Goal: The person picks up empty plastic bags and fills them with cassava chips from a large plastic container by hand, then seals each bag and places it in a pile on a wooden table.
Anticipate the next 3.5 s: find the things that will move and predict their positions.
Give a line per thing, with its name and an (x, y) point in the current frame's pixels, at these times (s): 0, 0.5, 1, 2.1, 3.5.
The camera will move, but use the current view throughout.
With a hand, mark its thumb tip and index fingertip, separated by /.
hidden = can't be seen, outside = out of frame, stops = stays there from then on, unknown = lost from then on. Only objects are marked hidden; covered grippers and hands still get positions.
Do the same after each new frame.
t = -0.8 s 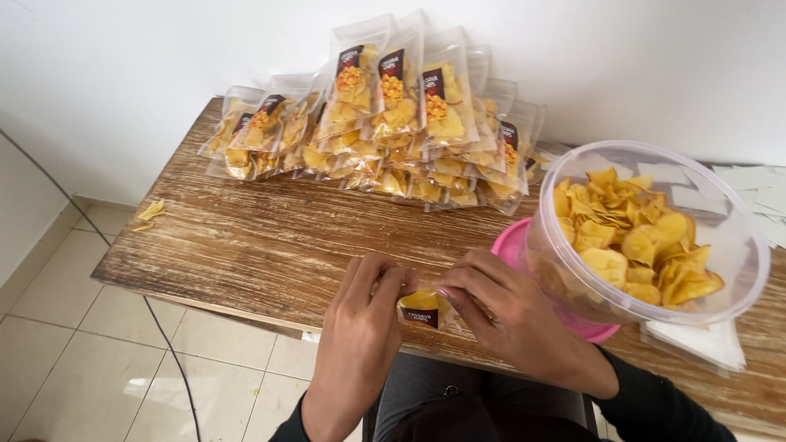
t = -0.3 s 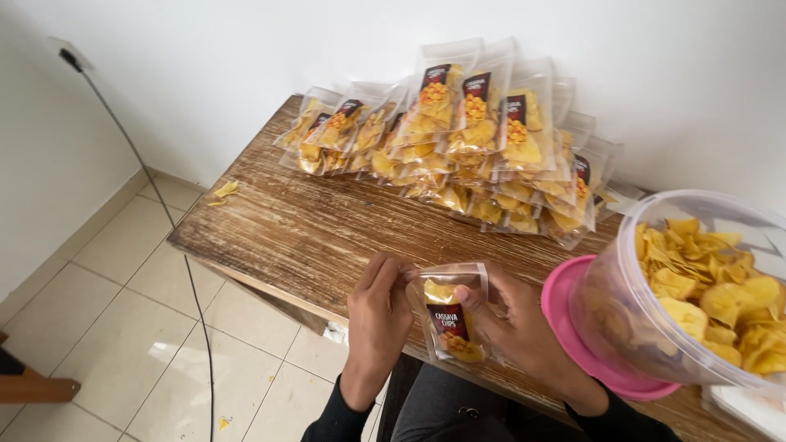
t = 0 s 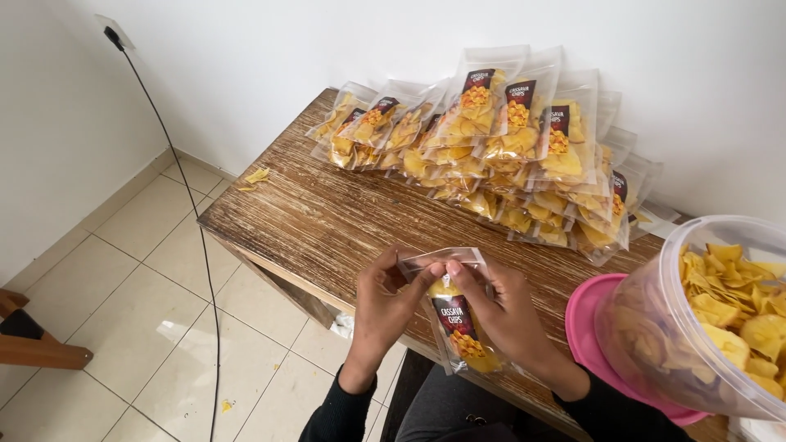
clear labeled bag of cassava chips: (454, 314) (395, 237) (313, 85) (375, 108) hidden
left hand: (437, 274)/(433, 270) (381, 225)/(353, 194) (303, 79)/(295, 75) (382, 65)/(376, 66) outside
right hand: (454, 271)/(434, 263) (423, 183)/(407, 223) (351, 158)/(370, 118) (442, 102)/(469, 81) outside

